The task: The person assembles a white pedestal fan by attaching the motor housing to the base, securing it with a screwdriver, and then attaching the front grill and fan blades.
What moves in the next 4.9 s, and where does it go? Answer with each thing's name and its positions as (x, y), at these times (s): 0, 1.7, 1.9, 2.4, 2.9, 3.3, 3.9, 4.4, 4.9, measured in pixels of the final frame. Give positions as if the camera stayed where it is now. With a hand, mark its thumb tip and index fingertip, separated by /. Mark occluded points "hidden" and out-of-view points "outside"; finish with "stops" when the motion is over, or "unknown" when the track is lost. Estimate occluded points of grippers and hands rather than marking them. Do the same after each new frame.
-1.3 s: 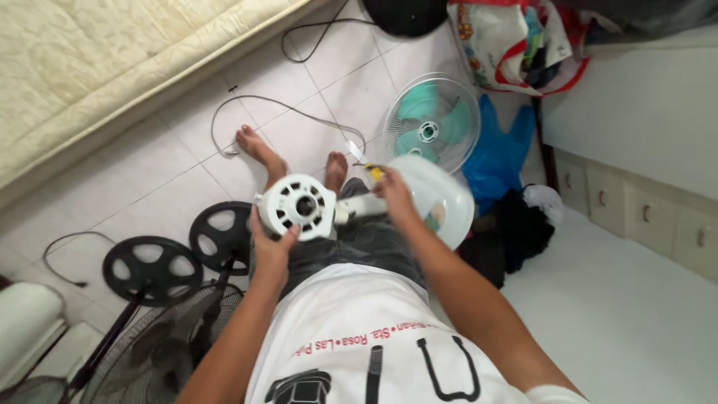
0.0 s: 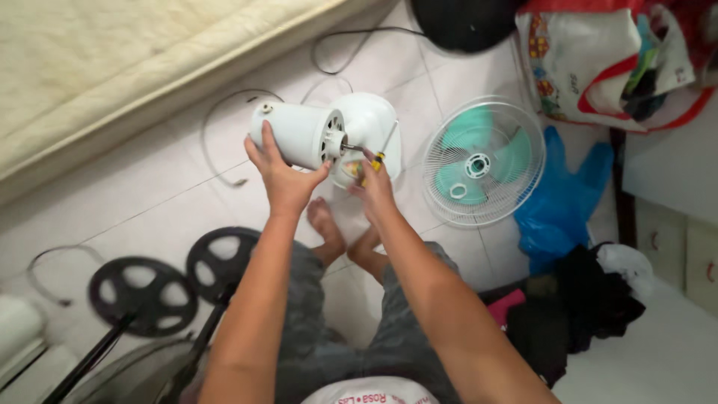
white fan body with motor and base: (301, 137) (367, 96) (376, 94) (369, 95) (381, 118) stops
yellow and black screwdriver: (377, 162) (393, 128) (400, 128) (403, 126) (419, 213) (381, 215) (421, 210) (449, 190) (434, 208)
white rear fan grill: (482, 162) (482, 162) (482, 162) (482, 162) (482, 162) (482, 162) (482, 162) (482, 162) (493, 187)
white plastic lock ring: (458, 191) (458, 191) (458, 191) (458, 191) (458, 191) (458, 191) (453, 218) (471, 259) (487, 268)
left hand: (327, 164)/(260, 120) (327, 134)/(324, 130) (340, 173)/(342, 163) (345, 149)/(337, 137) (432, 222)/(439, 209) (394, 221)/(398, 211) (430, 214)/(426, 207) (452, 200)/(448, 198) (445, 214)/(446, 204)
right hand: (362, 161)/(359, 153) (390, 125)/(386, 113) (398, 123)/(393, 113) (405, 123)/(394, 117) (424, 231)/(430, 217) (463, 234)/(462, 235) (473, 226)/(480, 226) (500, 264)/(494, 258) (492, 258)/(480, 252)

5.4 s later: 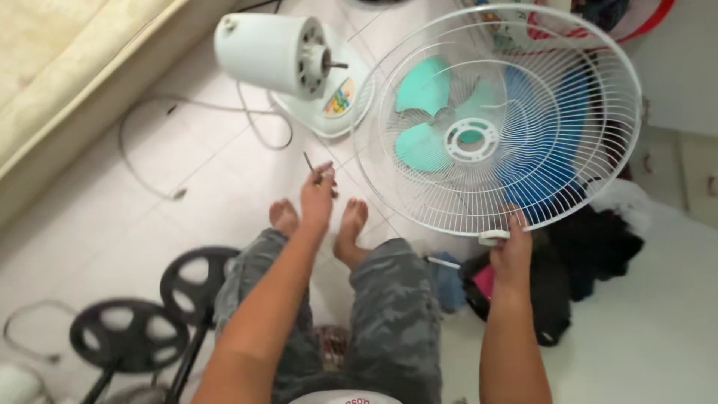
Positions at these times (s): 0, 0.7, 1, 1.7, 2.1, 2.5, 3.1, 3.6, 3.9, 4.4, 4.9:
white fan body with motor and base: (275, 56) (275, 56) (275, 56) (268, 13) (241, 37) (264, 6) outside (226, 16) (202, 25) (154, 72) (154, 72)
yellow and black screwdriver: (314, 172) (218, 218) (196, 282) (216, 340) (209, 354) (203, 362) (138, 397) outside outside (172, 342) (202, 263)
white rear fan grill: (488, 129) (369, 127) (314, 158) (327, 202) (322, 215) (314, 211) (237, 171) (182, 197) (202, 198) (254, 149) (310, 103)
white plastic lock ring: (492, 237) (513, 123) (416, 52) hidden hidden hidden hidden (327, 63) (311, 83) (373, 57) (455, 22)
left hand: (332, 172)/(334, 169) (247, 227)/(247, 210) (217, 274)/(217, 261) (226, 321)/(225, 314) (218, 333)/(217, 323) (217, 338)/(214, 331) (165, 356)/(154, 342) (159, 377)/(149, 364) (170, 374)/(160, 363) (182, 312)/(180, 300) (214, 240)/(213, 228)
right hand: (512, 217)/(509, 204) (508, 74)/(500, 73) (409, 4)/(400, 3) (297, 37)/(310, 21) (283, 59)/(300, 49) (321, 36)/(332, 25) (365, 8)/outside (304, 35)/(316, 23) (290, 59)/(297, 46) outside/(324, 7) outside

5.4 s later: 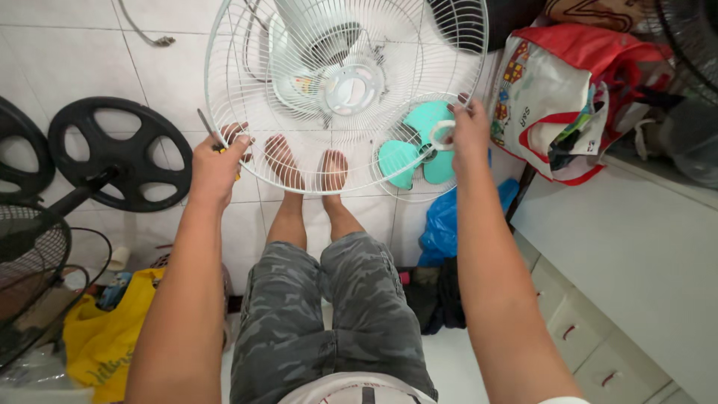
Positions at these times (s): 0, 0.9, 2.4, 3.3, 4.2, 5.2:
yellow and black screwdriver: (218, 144) (239, 125) (297, 157) (344, 93) (353, 98) (361, 77)
white rear fan grill: (350, 84) (351, 64) (341, 56) (337, 65) (364, 38) (346, 31)
white plastic lock ring: (443, 135) (433, 87) (420, 76) (368, 119) (388, 110) (382, 92)
left hand: (248, 139)/(247, 129) (262, 111)/(255, 101) (304, 144)/(303, 140) (356, 87)/(351, 71) (366, 88)/(367, 57) (372, 73)/(370, 27)
right hand: (460, 108)/(461, 96) (460, 64)/(453, 64) (446, 47)/(438, 46) (367, 107)/(382, 83) (410, 89)/(397, 91) (399, 64)/(392, 67)

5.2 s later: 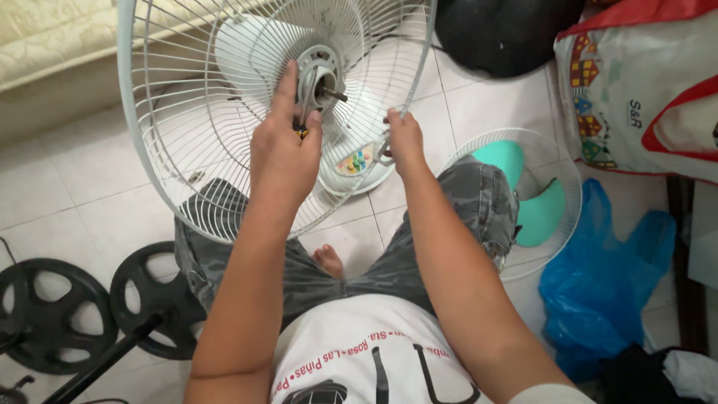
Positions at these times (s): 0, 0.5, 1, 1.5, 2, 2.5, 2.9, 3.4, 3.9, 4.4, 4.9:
yellow and black screwdriver: (302, 126) (313, 133) (304, 146) (307, 144) (318, 115) (313, 114) (315, 119) (301, 109) (311, 105) stops
white rear fan grill: (297, 90) (282, 91) (285, 94) (289, 93) (297, 52) (317, 46) (323, 38) (311, 35) (325, 40) (323, 42) (317, 46)
white plastic lock ring: (384, 149) (384, 113) (333, 98) (318, 97) (330, 56) (337, 43) (341, 36) (331, 22) (340, 48) (345, 63) (335, 46)
left hand: (315, 116)/(287, 61) (330, 123)/(277, 65) (321, 134)/(302, 108) (317, 129)/(298, 112) (334, 119)/(302, 75) (326, 121)/(311, 108) (325, 119)/(318, 109) (319, 109)/(310, 102) (321, 104)/(308, 84) (323, 107)/(313, 96) (322, 109)/(308, 98)
right hand: (391, 111)/(388, 119) (408, 106)/(407, 87) (355, 92)/(354, 77) (322, 129)/(317, 67) (321, 82)/(338, 37) (331, 61)/(353, 31) (333, 48)/(359, 16) (332, 62)/(350, 5) (328, 66)/(357, 38) (331, 56)/(353, 65) (323, 55)/(351, 40)

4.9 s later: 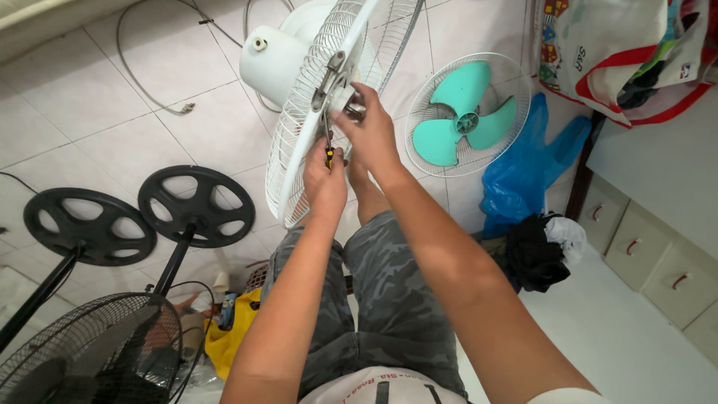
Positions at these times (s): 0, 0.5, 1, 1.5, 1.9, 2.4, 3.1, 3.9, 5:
right hand: (336, 114)/(354, 86) (345, 97)/(351, 90) (344, 105)/(356, 85) (346, 100)/(354, 93) (338, 129)/(351, 96) (344, 113)/(354, 94) (337, 116)/(353, 86) (335, 125)/(353, 88) (346, 114)/(356, 85)

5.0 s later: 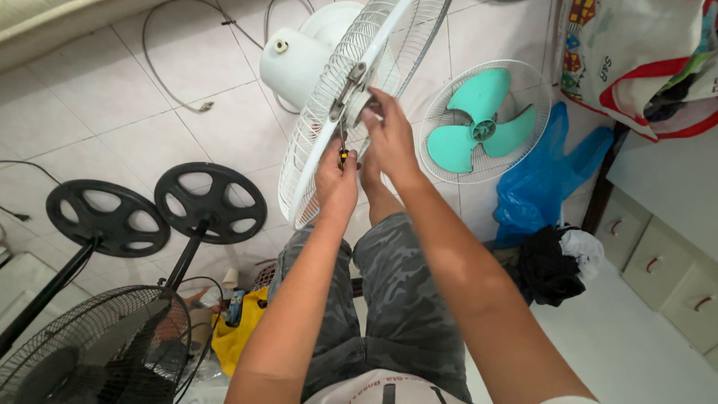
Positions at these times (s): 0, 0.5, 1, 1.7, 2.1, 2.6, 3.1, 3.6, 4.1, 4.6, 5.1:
right hand: (365, 118)/(376, 89) (375, 123)/(381, 94) (372, 126)/(378, 92) (369, 119)/(380, 87) (358, 127)/(372, 93) (354, 126)/(377, 90) (351, 126)/(366, 96) (348, 125)/(367, 90) (347, 114)/(370, 87) (353, 102)/(368, 90) (358, 95)/(368, 96)

